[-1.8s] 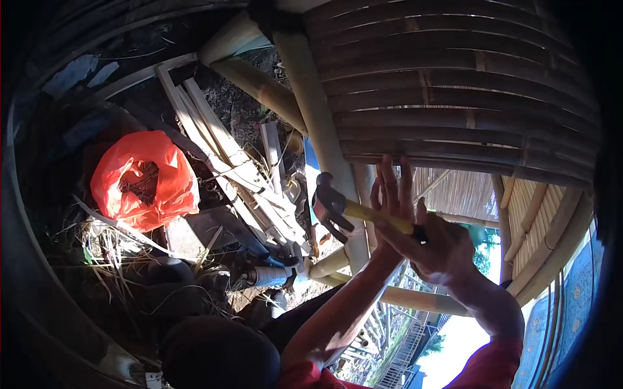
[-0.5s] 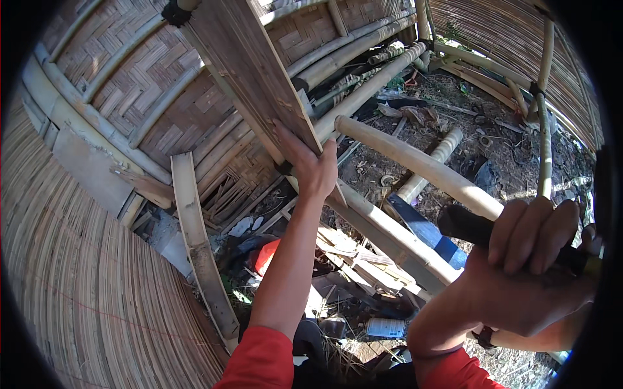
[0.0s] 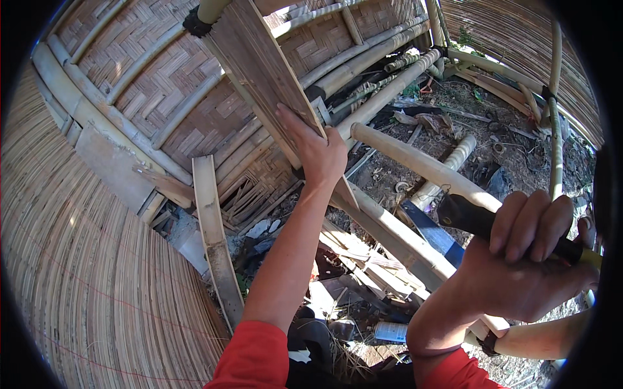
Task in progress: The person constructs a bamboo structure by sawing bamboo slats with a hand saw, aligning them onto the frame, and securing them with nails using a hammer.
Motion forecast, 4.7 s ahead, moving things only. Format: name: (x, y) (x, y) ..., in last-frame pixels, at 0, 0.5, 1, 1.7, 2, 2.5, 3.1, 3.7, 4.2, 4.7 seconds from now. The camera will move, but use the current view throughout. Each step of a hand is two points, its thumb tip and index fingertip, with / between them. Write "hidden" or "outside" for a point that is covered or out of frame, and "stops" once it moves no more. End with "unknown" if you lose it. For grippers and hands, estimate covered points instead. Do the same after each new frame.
claw hammer with yellow and black handle: (576, 253) (573, 275) (482, 226) (412, 346) (390, 357) (393, 353) (397, 348) stops
left hand: (334, 123)/(280, 108) (333, 133)/(285, 108) (342, 131)/(292, 105) (342, 130)/(285, 106) unknown

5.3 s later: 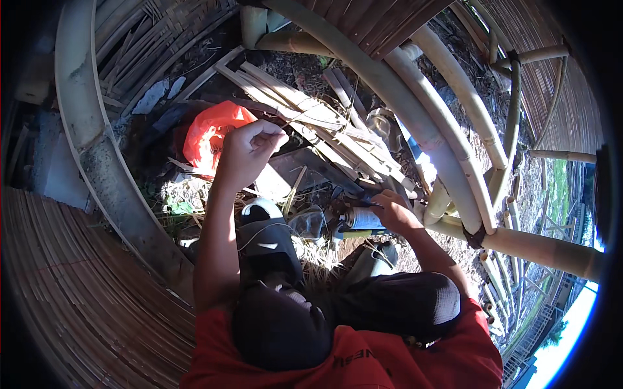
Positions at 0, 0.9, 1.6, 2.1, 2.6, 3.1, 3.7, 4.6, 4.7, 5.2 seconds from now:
orange plastic bag of nails: (212, 136) (230, 141) (220, 144) (217, 149) (222, 148) (224, 150) (220, 146) (231, 137) stops
left hand: (282, 137)/(280, 135) (228, 159)/(226, 150) (220, 165)/(196, 171) (212, 180)/(201, 173) (218, 185)/(204, 160) (229, 183)/(207, 153) (227, 184)/(205, 151) (237, 156)/(224, 150) (240, 156)/(230, 147) (238, 160)/(227, 152)
right hand: (373, 209)/(374, 203) (383, 239)/(386, 230) (376, 224)/(384, 218) (243, 172)/(232, 155) (240, 161)/(234, 138) (251, 137)/(262, 121) (249, 121)/(250, 96) (250, 146)/(249, 138) (251, 145)/(247, 136) (244, 141)/(247, 140)

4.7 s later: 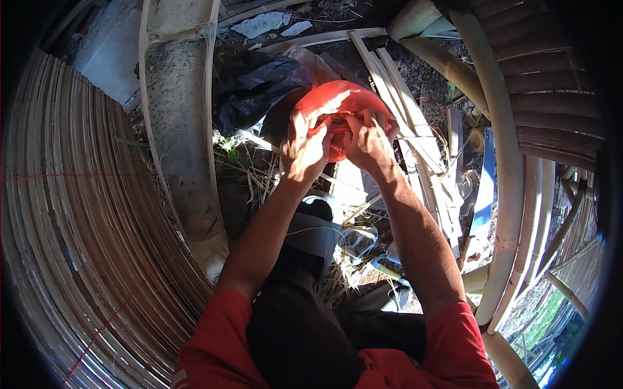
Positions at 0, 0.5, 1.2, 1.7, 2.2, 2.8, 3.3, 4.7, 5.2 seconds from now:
dark bamboo slat: hidden hidden hidden hidden (443, 186) (467, 206) (571, 273) hidden hidden
left hand: (331, 138)/(324, 122) (325, 140)/(318, 125) (334, 150)/(332, 139) (358, 162)/(357, 162) (361, 143)/(363, 141) (426, 155)/(424, 147) unknown
right hand: (348, 134)/(349, 122) (341, 124)/(343, 124) (359, 154)/(365, 142) (437, 215)/(454, 199) (453, 203)/(456, 199) (457, 213)/(466, 201) (542, 286)/(556, 283) unknown

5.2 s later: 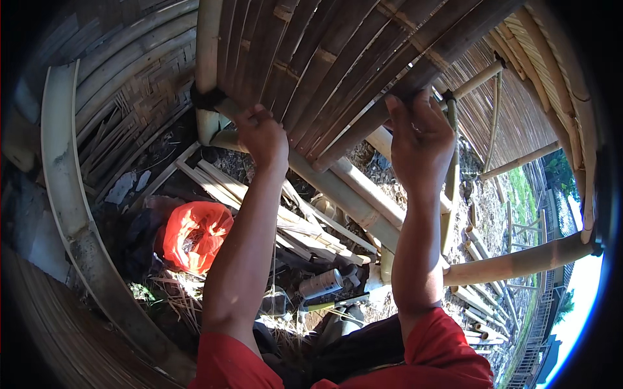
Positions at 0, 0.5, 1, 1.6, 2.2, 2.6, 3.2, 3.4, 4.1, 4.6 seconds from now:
dark bamboo slat: (404, 89) (400, 96) (411, 78) (410, 75) (371, 121) (341, 196) (341, 250) (353, 237) (363, 217) (342, 195)
left hand: (264, 110)/(259, 107) (273, 122)/(271, 124) (260, 125)/(261, 126) (260, 114)/(262, 117) outside/(332, 386) outside (345, 176)/(346, 199) (367, 161)/(362, 191) (400, 137)/(380, 170) (389, 111)/(375, 133)
right hand: (391, 98)/(404, 79) (392, 103)/(403, 83) (383, 104)/(401, 82) (382, 104)/(400, 85) (393, 93)/(398, 76) (331, 209)/(339, 183) (310, 302)/(312, 289) (350, 285)/(351, 281) (364, 321)/(367, 319) (406, 323)/(407, 325)

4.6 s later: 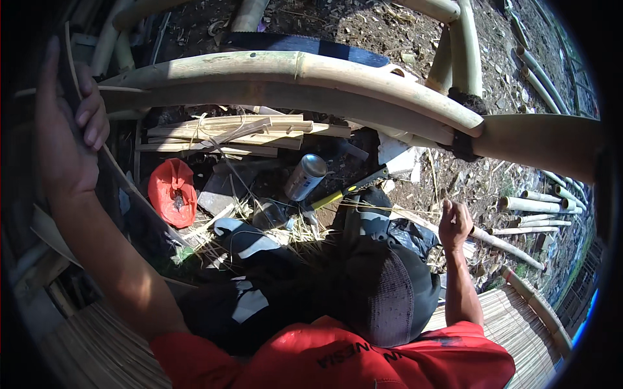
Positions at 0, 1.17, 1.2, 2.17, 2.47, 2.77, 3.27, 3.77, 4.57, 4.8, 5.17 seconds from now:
dark bamboo slat: (109, 163) (157, 48) (158, 47) (169, 126) (167, 144) (172, 142) (181, 152) (185, 161) (180, 140) (180, 140) (173, 137)
hand saw with wooden handle: (326, 49) (323, 65) (323, 64) (311, 2) (396, 13) outside outside outside (254, 24) (270, 32) (242, 25)
left hand: (56, 61)/(86, 67) (159, 14)/(172, 37) (159, 14)/(172, 37) (173, 5)/(186, 27) (166, 19)/(175, 35) (172, 19)/(179, 35) (171, 23)/(180, 47) (168, 28)/(180, 50) (176, 35)/(194, 34) (183, 27)/(194, 27) (172, 29)/(187, 33)
right hand: (447, 202)/(449, 205) (395, 107)/(391, 96) (397, 107)/(392, 97) (429, 17)/outside (568, 158)/(584, 141) (564, 208)/(542, 167) (556, 139)/(503, 96) (546, 147)/(497, 94) (477, 209)/(485, 137) (503, 229)/(499, 170) (469, 200)/(465, 126)

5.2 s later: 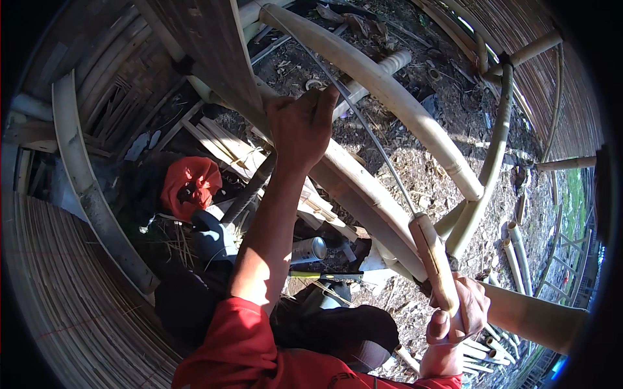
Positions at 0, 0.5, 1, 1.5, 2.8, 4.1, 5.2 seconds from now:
dark bamboo slat: (267, 167) (266, 172) (266, 174) (271, 175) (268, 180) (260, 180) hidden
hand saw with wooden handle: (382, 154) (397, 158) (406, 168) (416, 182) (408, 178) (402, 182) (369, 142)
left hand: (335, 99)/(334, 105) (340, 101)/(339, 98) (345, 100)/(342, 108) (348, 97)/(345, 110) (347, 101)/(342, 113) (334, 91)/(327, 108) (334, 104)/(330, 114)
right hand: (435, 315)/(446, 282) (451, 310)/(460, 280) (452, 330)/(462, 295) (456, 343)/(465, 308) (444, 332)/(458, 299) (437, 327)/(451, 293) (410, 285)/(433, 250)

